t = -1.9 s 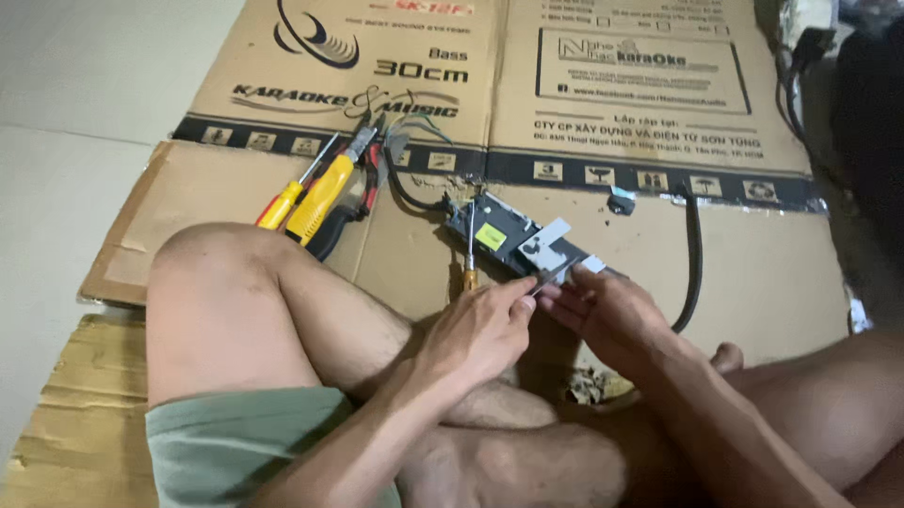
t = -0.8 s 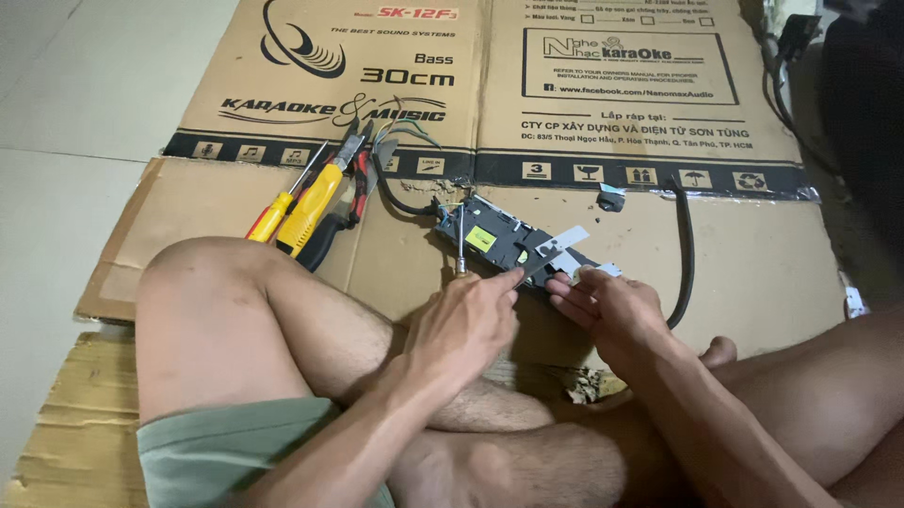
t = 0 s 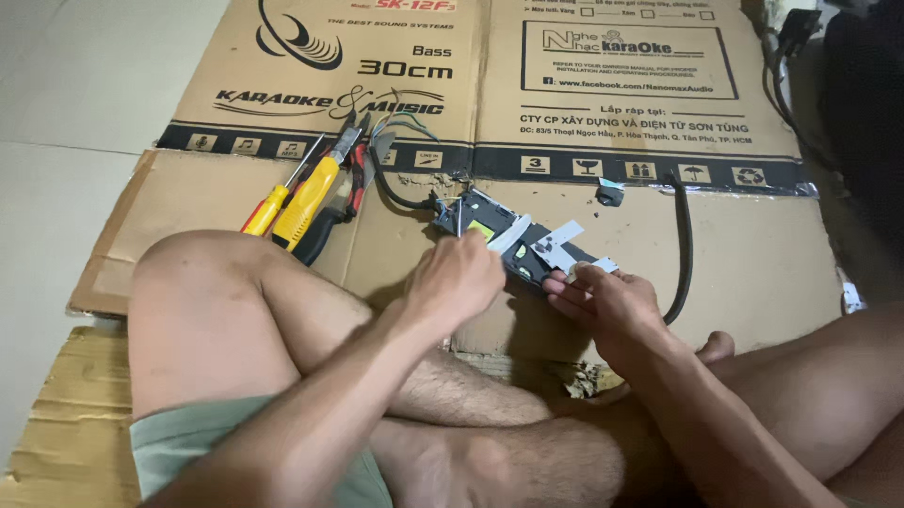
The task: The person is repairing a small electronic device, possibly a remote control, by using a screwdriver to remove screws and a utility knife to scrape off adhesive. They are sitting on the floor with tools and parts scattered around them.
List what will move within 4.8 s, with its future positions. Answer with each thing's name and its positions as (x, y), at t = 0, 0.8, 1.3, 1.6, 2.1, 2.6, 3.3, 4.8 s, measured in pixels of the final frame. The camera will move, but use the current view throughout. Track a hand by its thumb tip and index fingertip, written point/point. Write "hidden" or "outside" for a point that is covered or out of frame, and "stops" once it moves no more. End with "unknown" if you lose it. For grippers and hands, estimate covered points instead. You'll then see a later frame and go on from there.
yellow utility knife: (473, 264) (468, 288) (460, 279) (464, 281) (463, 278) (466, 277) (460, 278) (458, 282)
left hand: (494, 267)/(483, 274) (511, 275)/(497, 294) (507, 257)/(490, 275) (514, 259)/(501, 277) (509, 255)/(494, 275) stops

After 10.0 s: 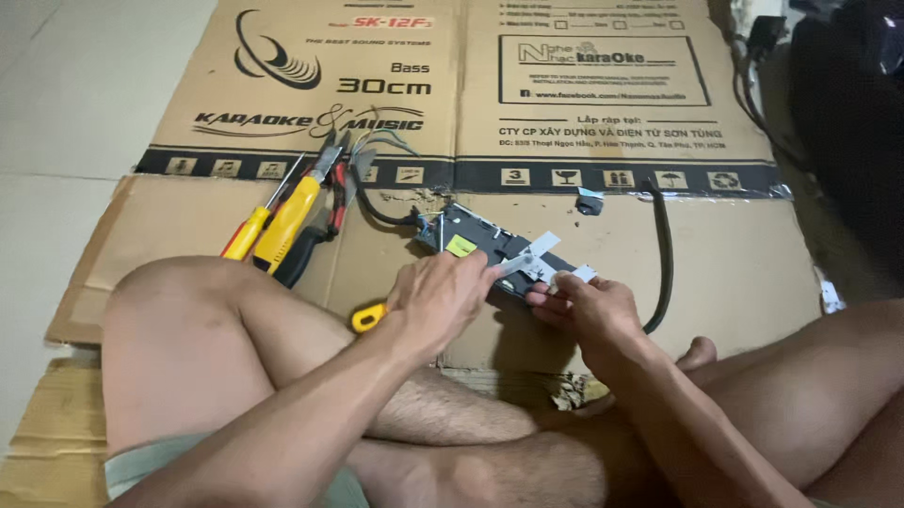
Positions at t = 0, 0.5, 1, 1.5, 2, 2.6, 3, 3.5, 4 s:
left hand: (499, 270)/(481, 287) (502, 274)/(486, 301) (500, 271)/(481, 292) (499, 270)/(484, 295) (499, 264)/(485, 289) (496, 257)/(480, 280) (487, 252)/(469, 272) (498, 269)/(479, 288) (498, 261)/(476, 280)

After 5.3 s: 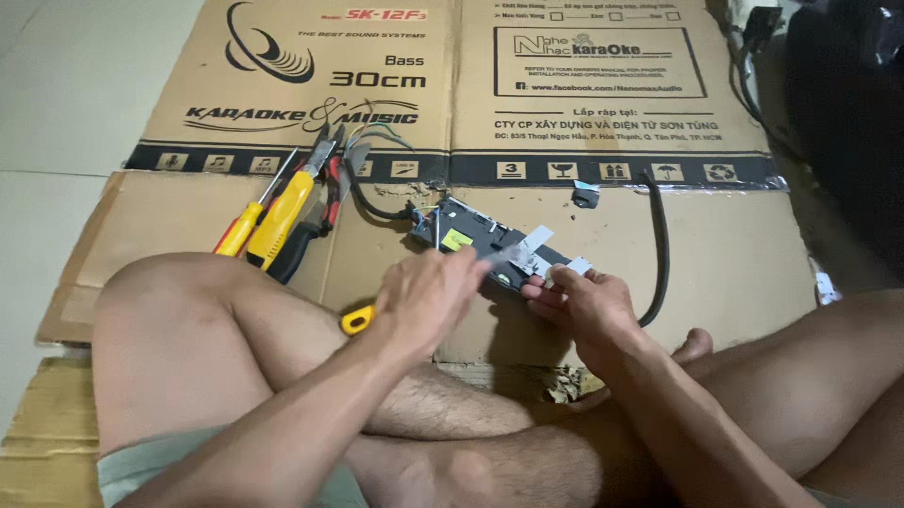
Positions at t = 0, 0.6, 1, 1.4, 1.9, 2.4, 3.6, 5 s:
yellow utility knife: (431, 286) (433, 288) (428, 290) (434, 289) (438, 286) (428, 286) (447, 282) (409, 280)
U-shaped metal plate: (533, 258) (535, 258) (538, 254) (538, 255) (542, 255) (537, 255) (536, 257) (505, 275)
left hand: (479, 266)/(466, 286) (486, 268)/(469, 288) (479, 263)/(461, 281) (485, 270)/(467, 286) (486, 265)/(470, 283) (480, 260)/(460, 281) (492, 268)/(481, 288) (474, 256)/(470, 266)
right hand: (559, 269)/(561, 277) (558, 270)/(559, 275) (557, 268)/(556, 273) (557, 265)/(555, 276) (560, 268)/(560, 275) (560, 264)/(557, 275) (557, 264)/(555, 277) (516, 315)/(535, 350)

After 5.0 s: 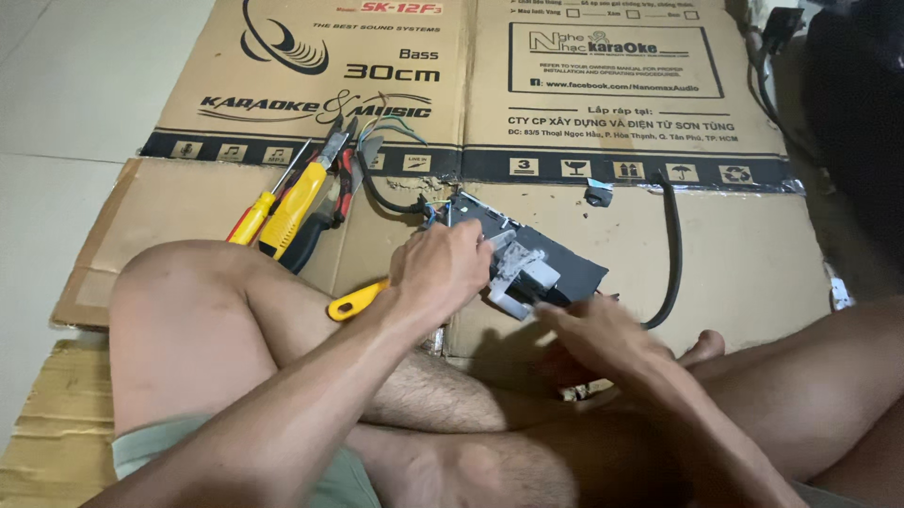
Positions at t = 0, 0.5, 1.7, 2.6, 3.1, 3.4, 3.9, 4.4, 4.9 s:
yellow utility knife: (421, 274) (422, 274) (446, 283) (451, 277) (447, 285) (445, 282) (446, 272) (444, 276) (441, 282)
left hand: (487, 251)/(481, 262) (490, 245)/(483, 257) (513, 261)/(501, 268) (519, 267)/(506, 277) (519, 268)/(501, 277) (513, 274)/(497, 283) (511, 251)/(500, 265) (515, 263)/(497, 274) (509, 259)/(494, 274)
right hand: (528, 312)/(544, 348) (550, 285)/(554, 273) (550, 267)/(553, 280) (552, 270)/(553, 282) (537, 271)/(544, 284) (551, 268)/(553, 279) (557, 271)/(559, 281) (550, 268)/(551, 279) (556, 274)/(556, 276)

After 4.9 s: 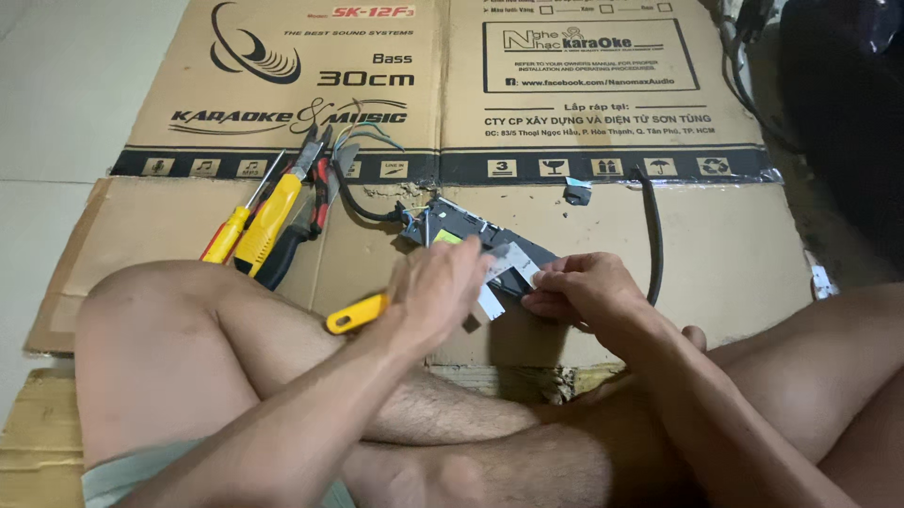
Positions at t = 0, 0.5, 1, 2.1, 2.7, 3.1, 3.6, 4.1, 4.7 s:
yellow utility knife: (418, 291) (397, 285) (413, 282) (418, 288) (425, 291) (430, 287) (431, 284) stops
U-shaped metal plate: (506, 264) (499, 267) (521, 250) stops
left hand: (486, 263)/(472, 280) (468, 258)/(449, 272) (485, 245)/(474, 247) (483, 258)/(469, 261) (490, 273)/(483, 284) (497, 259)/(480, 248) (481, 261)/(487, 256) stops
right hand: (534, 276)/(536, 278) (533, 275)/(534, 276) (519, 278)/(523, 281) stops

